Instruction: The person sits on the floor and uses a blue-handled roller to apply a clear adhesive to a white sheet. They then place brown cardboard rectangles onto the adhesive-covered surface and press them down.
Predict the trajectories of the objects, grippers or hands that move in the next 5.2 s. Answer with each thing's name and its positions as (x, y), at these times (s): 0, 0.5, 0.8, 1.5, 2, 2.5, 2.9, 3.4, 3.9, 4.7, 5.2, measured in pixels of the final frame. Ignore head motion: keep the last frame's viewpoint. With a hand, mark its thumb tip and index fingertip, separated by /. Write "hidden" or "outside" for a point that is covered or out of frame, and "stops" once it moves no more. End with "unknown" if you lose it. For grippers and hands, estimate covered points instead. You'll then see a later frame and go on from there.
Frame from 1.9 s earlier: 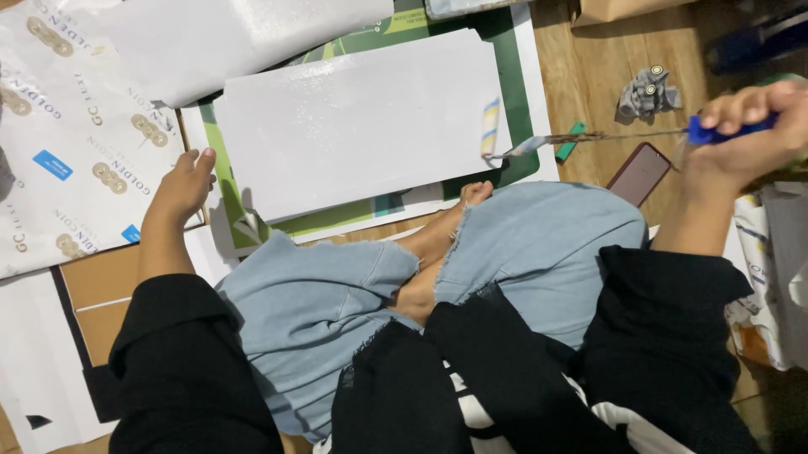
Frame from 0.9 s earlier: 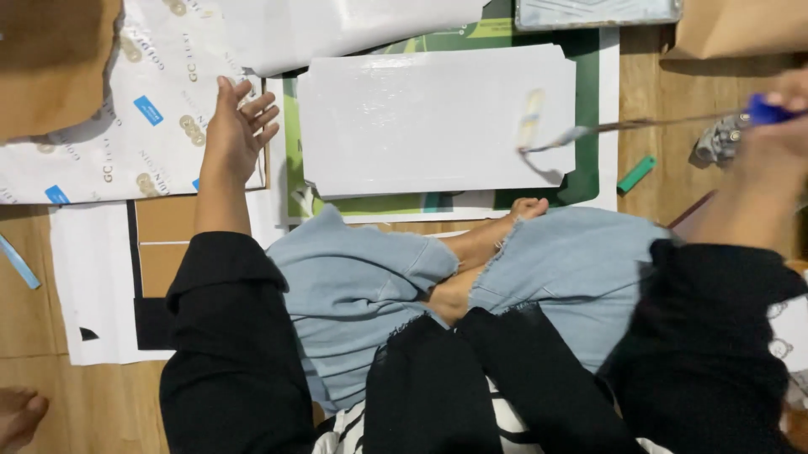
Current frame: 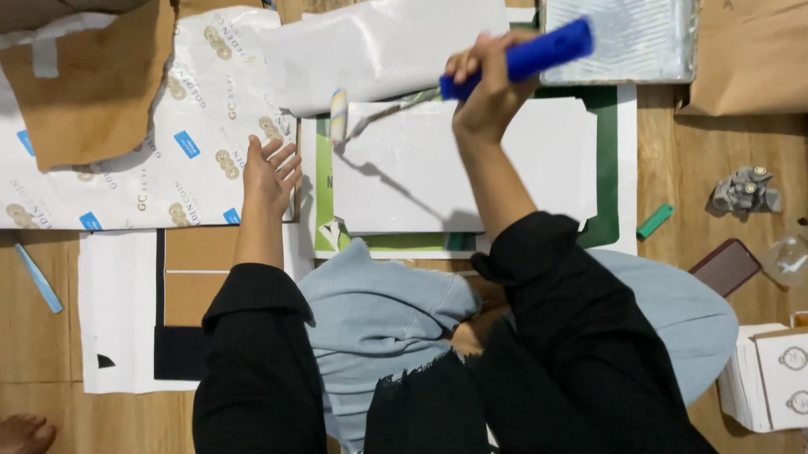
blue-handled glue roller: (446, 88) (542, 78) (793, 135) (565, 215) (472, 190) (458, 189) (777, 176) (745, 149) (764, 168) (705, 206) (712, 146)
left hand: (250, 139)/(281, 141) (273, 135)/(299, 142) (267, 135)/(290, 141) (283, 133)/(296, 139) (272, 134)/(290, 135) (306, 133)/(300, 144) (292, 141)/(291, 149) (325, 152)/(317, 160) (335, 152)/(328, 164) (315, 150)/(304, 165) (319, 152)/(313, 167)
right hand: (480, 34)/(500, 46) (597, 22)/(619, 26) outside (604, 166)/(636, 170) (507, 138)/(527, 147) (490, 141)/(504, 156) outside outside outside (780, 154)/outside (785, 172)/(744, 175)

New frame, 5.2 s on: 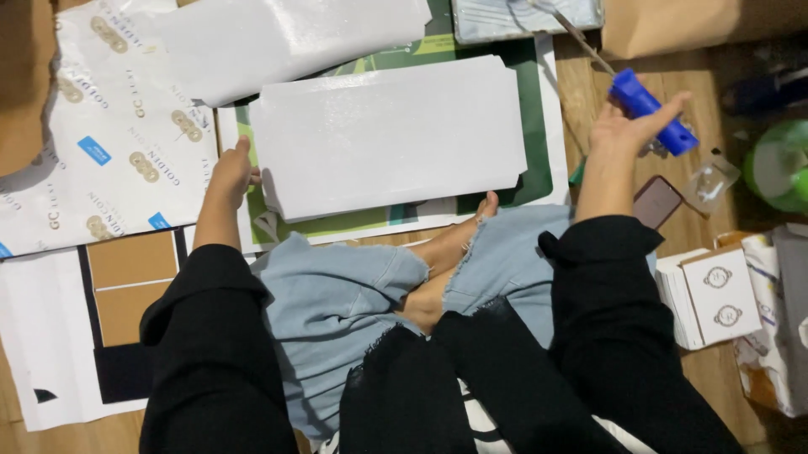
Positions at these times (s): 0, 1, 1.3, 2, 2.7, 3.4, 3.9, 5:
blue-handled glue roller: (620, 81) (594, 94) stops
white sheet with black underside: (388, 137) (388, 136) (388, 135) (380, 139) (385, 140) (385, 140) (380, 141) (357, 159)
left hand: (240, 137)/(241, 155) (240, 138)/(243, 158) (241, 139)/(243, 157) (243, 138)/(240, 155) (246, 140)/(240, 157) (244, 140)/(241, 157) (246, 137)/(244, 155) (277, 126)/(294, 72)
right hand: (686, 97)/(657, 108) (520, 123)/(525, 127) (523, 120)/(530, 123) (490, 138)/(473, 131) (507, 149)/(506, 114) (506, 139)/(509, 113) (512, 141)/(501, 103) (485, 209)/(436, 196)

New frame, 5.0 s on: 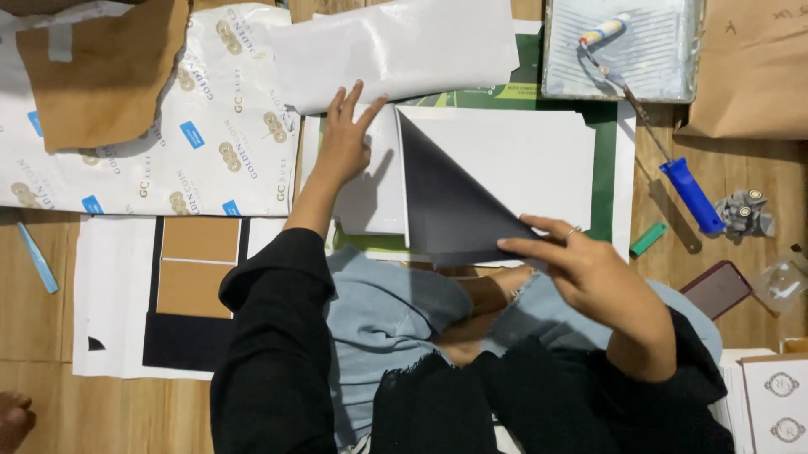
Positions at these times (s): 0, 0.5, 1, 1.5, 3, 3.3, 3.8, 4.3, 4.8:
white sheet with black underside: (427, 189) (422, 205) (432, 210) (444, 206) (452, 177) (451, 176) (457, 171) stops
left hand: (355, 142)/(383, 98) (355, 138)/(375, 110) (359, 141)/(378, 92) (342, 141)/(352, 122) (337, 182)/(324, 150) (339, 176)/(318, 155) (334, 169)/(313, 153) (325, 162)/(292, 135) (324, 159)/(288, 126)
right hand: (548, 264)/(503, 243) (561, 275)/(507, 257) (581, 269)/(526, 253) (597, 257)/(548, 242) (575, 203)/(596, 166) (577, 200)/(601, 169) (578, 196)/(604, 171) (578, 178)/(598, 177) (576, 179)/(596, 176)

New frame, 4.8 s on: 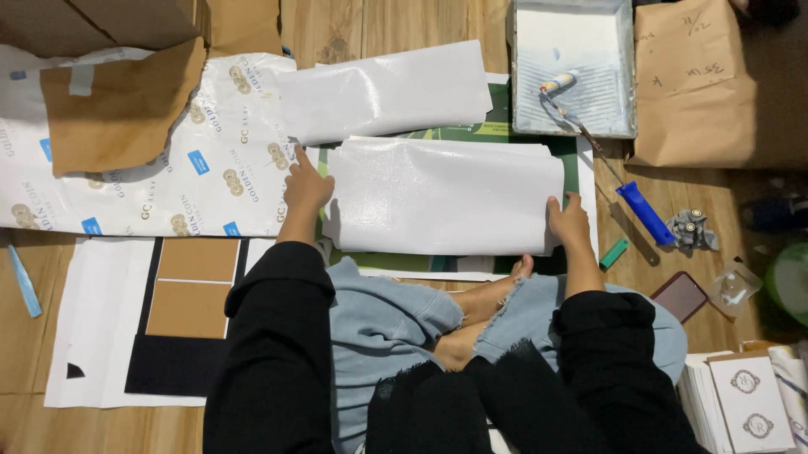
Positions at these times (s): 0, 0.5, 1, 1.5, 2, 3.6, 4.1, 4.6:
left hand: (328, 179)/(296, 150) (404, 190)/(425, 145) (422, 200)/(447, 163) (413, 180)/(429, 134) (151, 140)/(64, 149) (204, 278)/(158, 269) stops
right hand: (552, 198)/(569, 196) (507, 200)/(541, 164) (513, 188)/(543, 157) (517, 193)/(548, 161) (499, 185)/(513, 152) outside unknown

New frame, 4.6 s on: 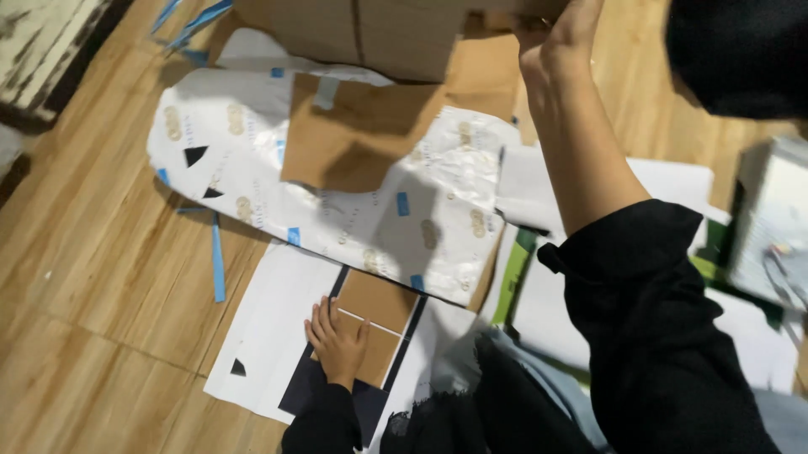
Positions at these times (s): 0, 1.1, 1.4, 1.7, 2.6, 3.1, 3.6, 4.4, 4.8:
stack of brown cardboard rectangles: hidden outside outside outside (439, 264) (421, 261) (444, 274) stops
single brown cardboard rectangle: hidden hidden hidden hidden hidden hidden (434, 249) (610, 245) (622, 297)
left hand: (367, 320)/(334, 300) (406, 340)/(404, 323) (570, 263)/(550, 235) (754, 382)/(709, 341) (412, 291)/(399, 288) (387, 265)/(361, 278) (467, 271)/(428, 232) (558, 285)/(587, 259) (564, 315)/(574, 300)

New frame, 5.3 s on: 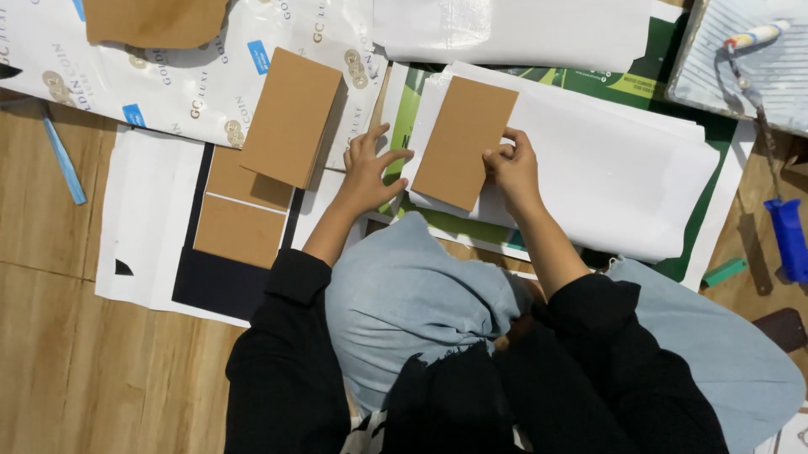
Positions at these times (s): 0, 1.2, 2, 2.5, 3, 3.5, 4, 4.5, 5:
left hand: (406, 183)/(411, 158) (410, 186)/(419, 153) (410, 186)/(415, 151) (418, 200)/(417, 152) stops
right hand: (487, 154)/(497, 135) (478, 159)/(492, 142) (492, 173)/(496, 161) (497, 207)/(495, 195) (481, 213)/(484, 203) (474, 215)/(475, 203) (468, 150)/(480, 118) stops

